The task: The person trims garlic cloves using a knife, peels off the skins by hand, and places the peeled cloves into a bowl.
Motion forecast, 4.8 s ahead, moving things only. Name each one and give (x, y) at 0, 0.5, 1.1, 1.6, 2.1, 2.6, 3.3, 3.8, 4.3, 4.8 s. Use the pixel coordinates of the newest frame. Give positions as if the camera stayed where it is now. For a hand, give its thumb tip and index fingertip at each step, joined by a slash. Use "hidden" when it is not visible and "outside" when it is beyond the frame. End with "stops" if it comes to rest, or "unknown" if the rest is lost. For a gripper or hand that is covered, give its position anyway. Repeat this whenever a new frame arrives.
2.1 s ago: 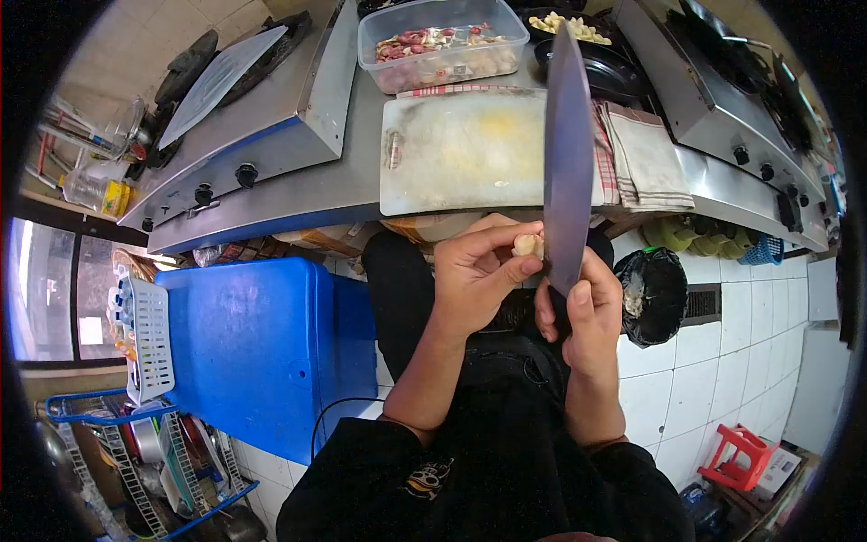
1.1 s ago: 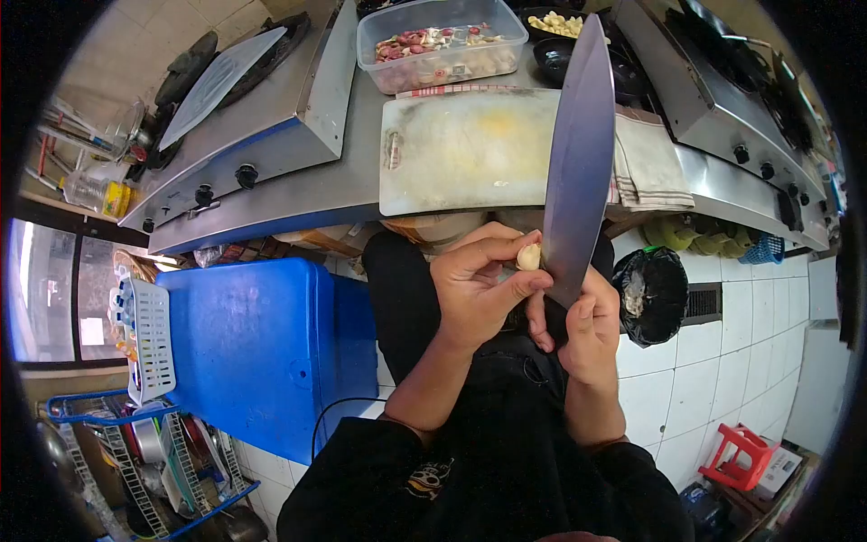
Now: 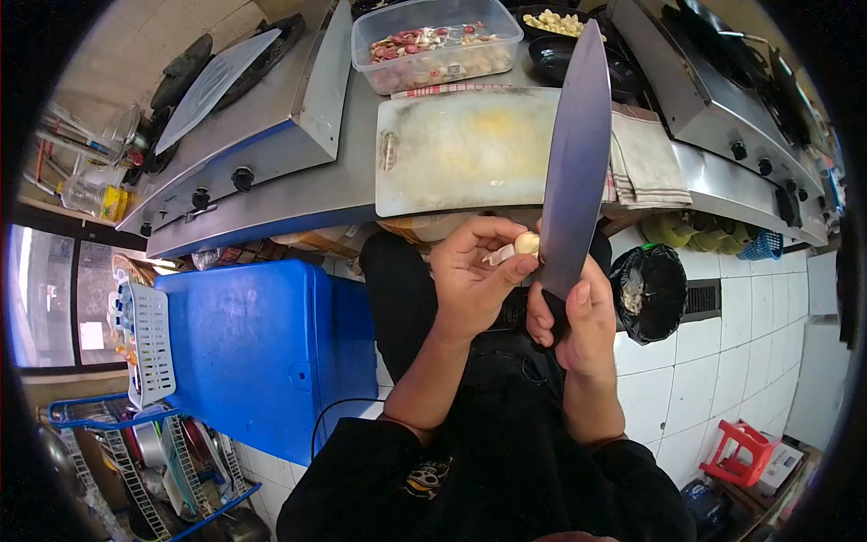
large kitchen knife: (574, 183) (592, 185) (604, 189) (554, 179) (599, 180) (570, 190) (621, 216) (684, 309) (665, 308) (647, 323)
garlic clove: (527, 244) (530, 251) (535, 259) (529, 236) (531, 238) (537, 245) (512, 212) hidden hidden hidden
left hand: (531, 261)/(515, 229) (535, 268)/(520, 239) (535, 275)/(523, 240) (537, 249)/(539, 218) (531, 250)/(536, 220) (548, 263)/(537, 227) (496, 206)/(513, 210) (569, 17)/(558, 25) (606, 16)/(587, 11) outside
right hand: (589, 278)/(539, 233) (600, 279)/(536, 231) (594, 299)/(534, 262) (571, 285)/(537, 249) (604, 255)/(554, 233) (590, 280)/(556, 222) (628, 281)/(584, 277) (680, 313)/(666, 315) (657, 310)/(653, 318) (631, 330)/(628, 333)

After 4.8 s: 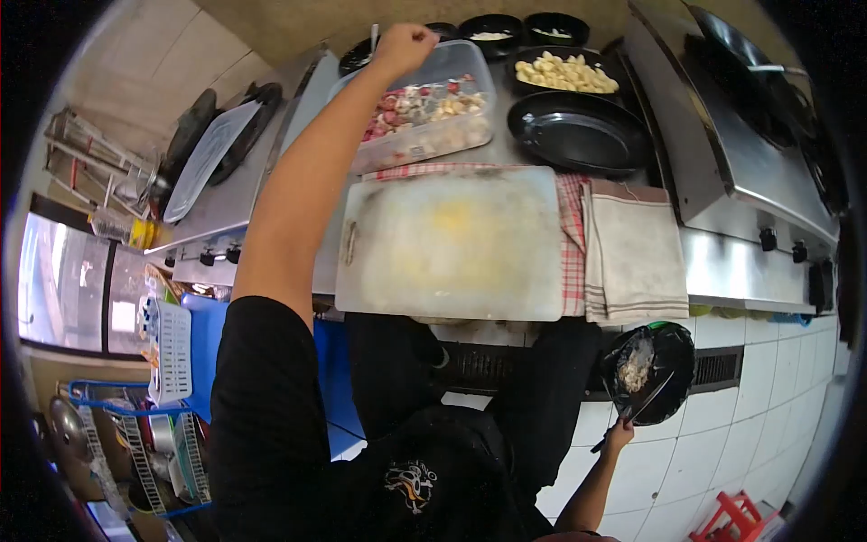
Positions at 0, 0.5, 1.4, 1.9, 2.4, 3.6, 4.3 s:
large kitchen knife: (639, 408) (633, 426) (629, 438) (657, 435) (643, 430) (329, 420) (314, 438)
garlic clove: hidden hidden hidden hidden hidden (367, 412) (350, 426)
left hand: (437, 42)/(431, 44) (437, 109)/(431, 108) (455, 108)/(445, 111) (431, 185)/(425, 185) (443, 287)/(435, 269) (351, 405)/(361, 403) (336, 430)/(346, 417)
right hand: (620, 414)/(616, 416) (609, 440)/(613, 433) (608, 450)/(611, 443) (634, 439)/(637, 431) (612, 438)/(618, 426) (366, 459)/(377, 408) (356, 470)/(354, 428)

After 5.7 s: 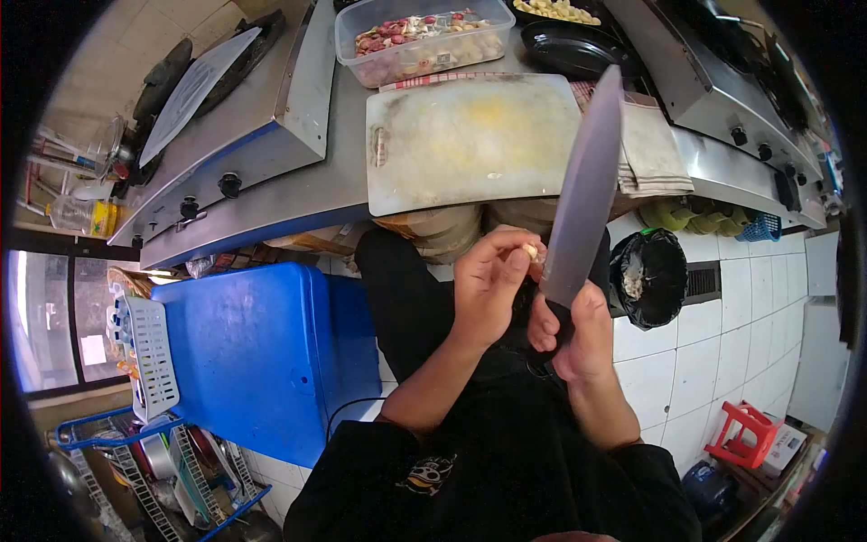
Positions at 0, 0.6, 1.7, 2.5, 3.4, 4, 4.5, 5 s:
large kitchen knife: (583, 210) (580, 221) (574, 217) (591, 215) (586, 214) (576, 216) (567, 218) (575, 221)
garlic clove: (530, 252) (518, 249) (546, 264) (543, 252) (553, 266) (550, 259) (548, 256) (542, 245)
left hand: (524, 253)/(531, 239) (513, 249)/(529, 237) (550, 273)/(547, 238) (529, 251)/(546, 243) (553, 277)/(550, 252) (545, 265)/(546, 250) (543, 257)/(540, 235) (536, 251)/(543, 237)
right hand: (589, 283)/(533, 275) (588, 286)/(531, 280) (599, 307)/(546, 275) (602, 277)/(553, 280) (591, 295)/(551, 265) (583, 299)/(564, 245) (574, 299)/(558, 254) (588, 273)/(546, 262)

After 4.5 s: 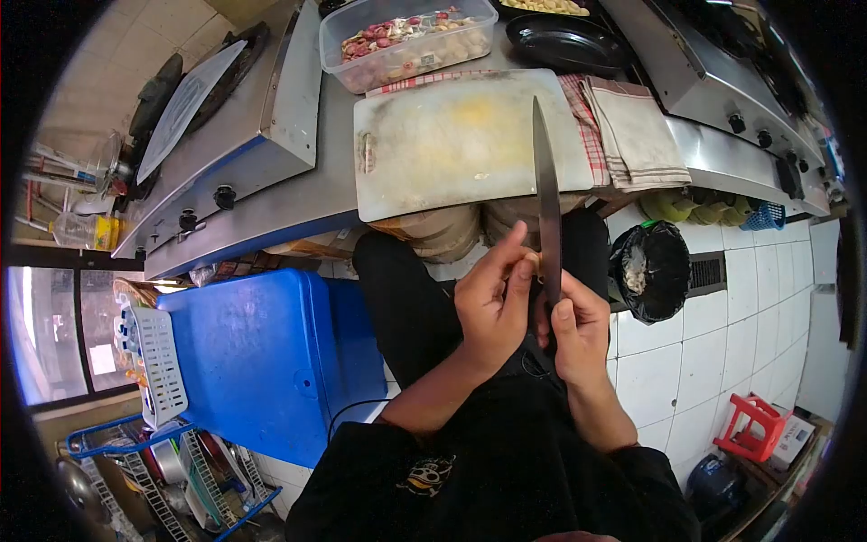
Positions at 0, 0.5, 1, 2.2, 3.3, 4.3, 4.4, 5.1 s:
large kitchen knife: (549, 220) (559, 221) (671, 294) (654, 308) (664, 322) (464, 277) (444, 286) (411, 340)
garlic clove: (531, 259) (528, 247) (520, 239) hidden hidden hidden hidden hidden
garlic clove: hidden hidden hidden hidden hidden (506, 236) (493, 259) (480, 294)
left hand: (526, 260)/(522, 238) (520, 253)/(529, 238) (514, 234)/(522, 224) (418, 14)/(412, 14) (440, 19)/(440, 13) (493, 239)/(504, 228) (478, 268)/(491, 250) (479, 314)/(481, 274)
right hand: (557, 303)/(541, 256) (573, 275)/(531, 264) (670, 308)/(654, 310) (636, 318)/(649, 315) (649, 330)/(655, 332) (529, 326)/(550, 236) (516, 337)/(528, 248) (503, 371)/(502, 282)

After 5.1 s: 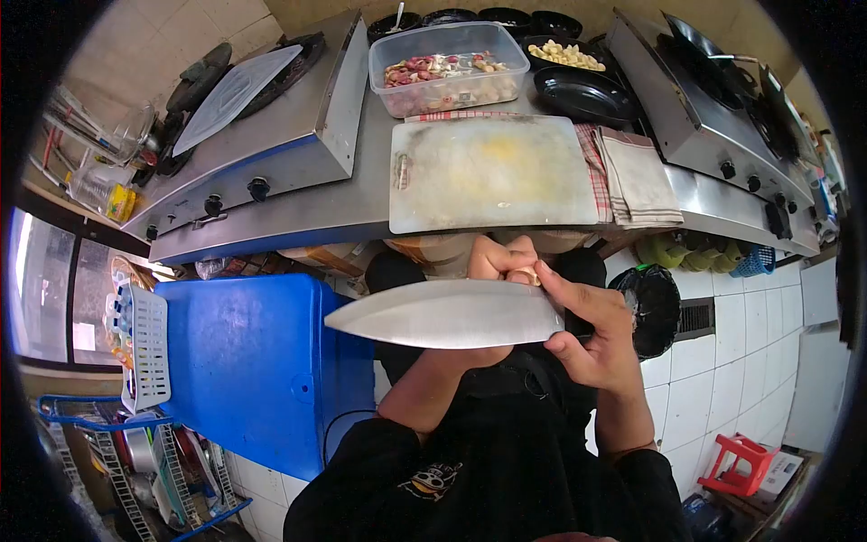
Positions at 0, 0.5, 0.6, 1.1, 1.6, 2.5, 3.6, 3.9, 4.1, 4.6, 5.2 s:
large kitchen knife: (461, 314) (563, 265) (571, 248) (598, 218) (593, 218) (530, 246) (551, 227) (549, 234) (567, 227) (574, 222) (586, 219)
garlic clove: (524, 275) (538, 284) (540, 280) (539, 267) (528, 250) (544, 284) (549, 263) (555, 271) (552, 276) (547, 260) (551, 262)
left hand: (525, 288)/(523, 262) (525, 297)/(538, 272) (523, 291)/(541, 268) (543, 286)/(544, 251) (531, 264)/(522, 236) (545, 291)/(541, 263) (553, 280)/(554, 241) (559, 288)/(560, 247) (562, 291)/(560, 248) (545, 277)/(540, 243) (551, 279)/(543, 246)
right hand: (536, 343)/(540, 268) (578, 335)/(545, 282) (580, 332)/(546, 287) (600, 295)/(545, 285) (591, 295)/(547, 263) (580, 309)/(564, 255) (585, 306)/(565, 248) (571, 309)/(563, 260) (581, 306)/(556, 268) (592, 288)/(561, 246) (595, 291)/(555, 256)

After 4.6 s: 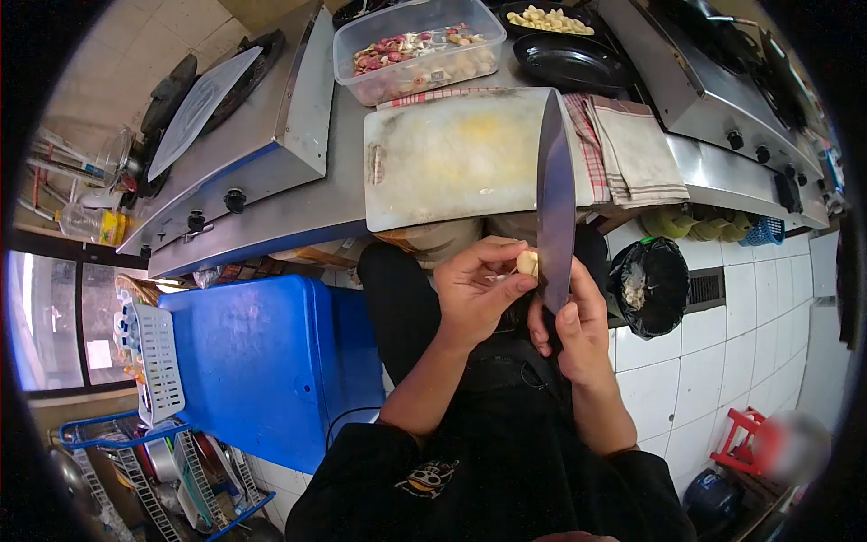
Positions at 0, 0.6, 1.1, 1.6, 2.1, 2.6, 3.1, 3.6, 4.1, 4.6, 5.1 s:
large kitchen knife: (555, 220) (570, 215) (595, 213) (587, 227) (680, 298) (665, 317) (688, 298) (711, 295) (716, 298) (715, 298) (709, 261)
garlic clove: (527, 263) (530, 266) (530, 260) (513, 239) (498, 126) hidden hidden hidden hidden hidden hidden
left hand: (525, 282)/(518, 243) (531, 286)/(520, 248) (521, 266)/(535, 244) (495, 235)/(524, 225) (508, 131)/(498, 119) outside (445, 49)/(441, 46) (457, 51)/(453, 45) (454, 39)/(450, 36) (458, 32)/(448, 35) outside/(479, 6)
right hand: (575, 301)/(544, 245) (579, 304)/(536, 257) (606, 273)/(547, 256) (601, 261)/(553, 247) (679, 297)/(663, 297) (657, 311)/(654, 320) (667, 300)/(688, 301) (691, 299)/(708, 299) (694, 307)/(708, 306) (695, 305)/(708, 306) (682, 278)/(698, 266)

